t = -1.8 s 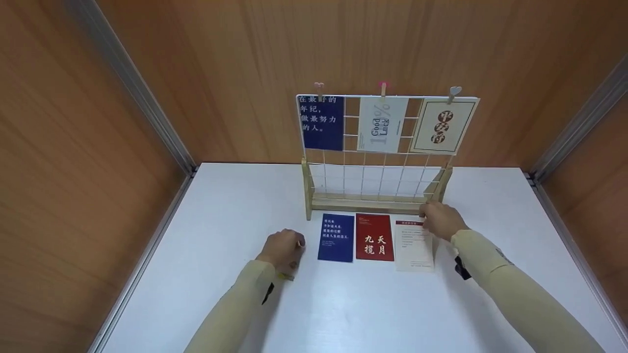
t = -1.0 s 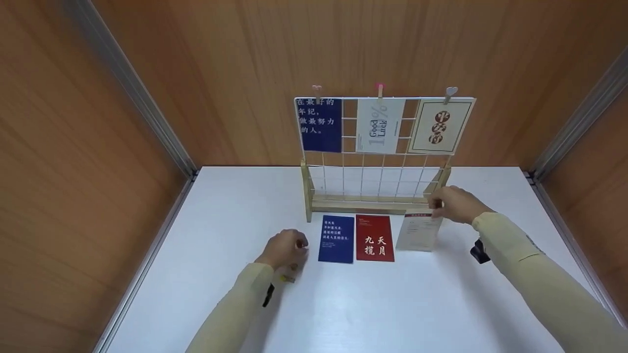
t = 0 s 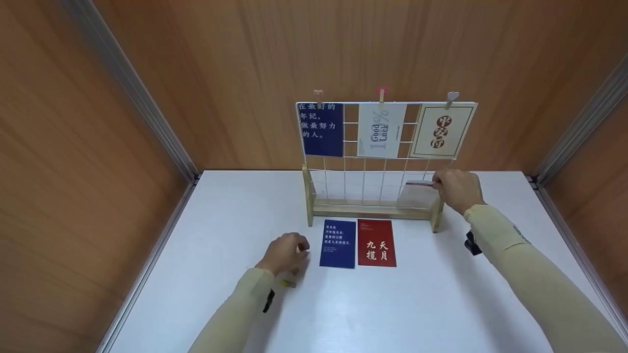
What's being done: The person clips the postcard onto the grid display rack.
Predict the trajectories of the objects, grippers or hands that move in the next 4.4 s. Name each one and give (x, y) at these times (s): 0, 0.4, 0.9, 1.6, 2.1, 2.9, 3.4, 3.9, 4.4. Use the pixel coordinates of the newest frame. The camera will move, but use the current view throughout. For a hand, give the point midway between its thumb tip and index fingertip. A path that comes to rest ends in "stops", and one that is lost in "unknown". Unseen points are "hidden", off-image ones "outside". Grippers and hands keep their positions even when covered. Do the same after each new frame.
wooden clip with pale pink heart: hidden hidden hidden (382, 196) (397, 188) (418, 175) (426, 171) stops
left hand: (304, 251) (310, 243) (338, 220) (378, 197) (393, 188) (410, 178) (412, 175) (419, 173) (422, 169)

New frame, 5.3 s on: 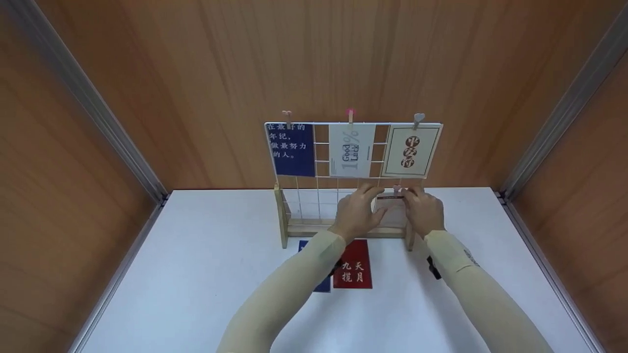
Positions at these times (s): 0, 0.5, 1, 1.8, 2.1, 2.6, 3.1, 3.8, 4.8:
white postcard with red header: (392, 212) (388, 216) (368, 213) stops
left hand: (382, 199) (354, 217) (328, 232) (299, 259) (281, 265) (258, 281) (264, 296) stops
right hand: (399, 196) (399, 196) (394, 210) (354, 256) (353, 258) (353, 259) (352, 259) (352, 259) (354, 249)

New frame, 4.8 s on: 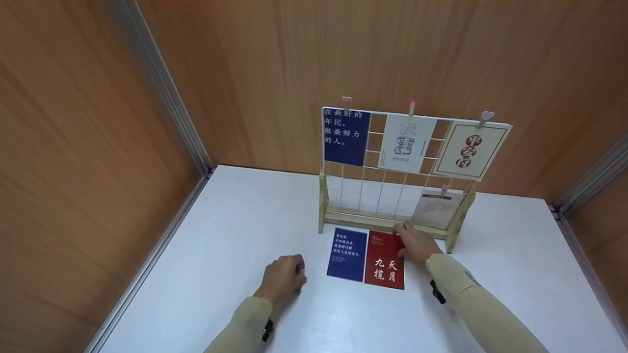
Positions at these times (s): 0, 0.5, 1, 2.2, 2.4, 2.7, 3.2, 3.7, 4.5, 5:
red postcard with calligraphy: (385, 260) (386, 258) (387, 255) (385, 233) (387, 224) (387, 208) (388, 197) stops
left hand: (300, 274) (300, 273) (300, 276) (303, 270) (304, 269) (303, 268) (302, 267) (303, 265) (317, 260) (324, 254)
right hand: (391, 243) (394, 240) (394, 237) (396, 224) (398, 216) (398, 202) (399, 190) (401, 185) (399, 186) (398, 189)

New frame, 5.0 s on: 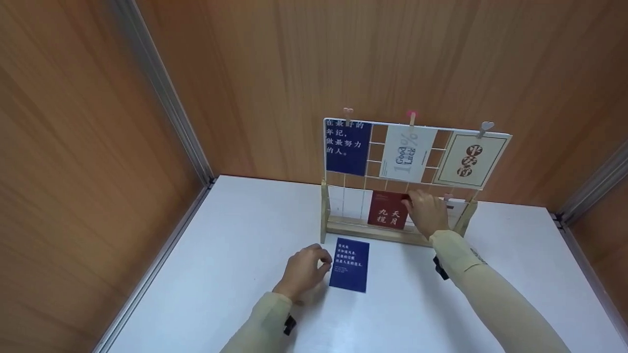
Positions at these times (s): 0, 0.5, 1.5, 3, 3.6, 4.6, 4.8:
wooden clip with orange heart: (329, 262) (346, 237) (386, 199) (400, 194) (401, 194) (394, 196) (394, 196)
left hand: (326, 264) (345, 239) (384, 198) (391, 189) (389, 190) (376, 195) (362, 200)

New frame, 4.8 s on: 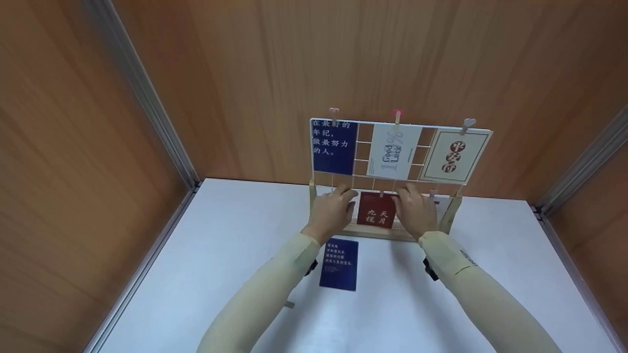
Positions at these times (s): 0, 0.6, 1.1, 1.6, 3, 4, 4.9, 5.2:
blue postcard with small white text: (339, 264) (339, 264) (339, 264) (339, 264) (339, 264) (339, 262) (336, 257) (335, 242)
left hand: (351, 199) (323, 229) (302, 264) (295, 285) (287, 304) (284, 306) (281, 311) (281, 311)
right hand: (390, 195) (372, 217) (363, 230) (352, 235) (343, 254) (346, 244) (342, 240) (342, 229)

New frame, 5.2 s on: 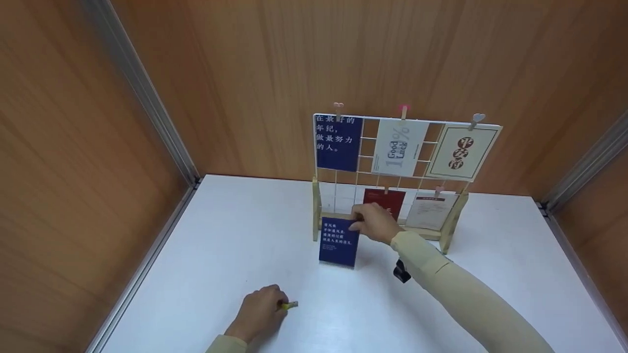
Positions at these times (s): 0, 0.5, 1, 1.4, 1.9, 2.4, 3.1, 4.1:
blue postcard with small white text: (339, 241) (339, 215) (338, 201) (337, 198) (335, 200) stops
wooden clip with yellow heart: (290, 305) (291, 305) (290, 302) (287, 300) (288, 295) (299, 257) (322, 199) (337, 181)
left hand: (284, 309) (285, 307) (285, 305) (282, 302) (285, 296) (295, 258) (318, 200) (331, 180)
right hand: (346, 227) (346, 204) (347, 193) (345, 188) stops

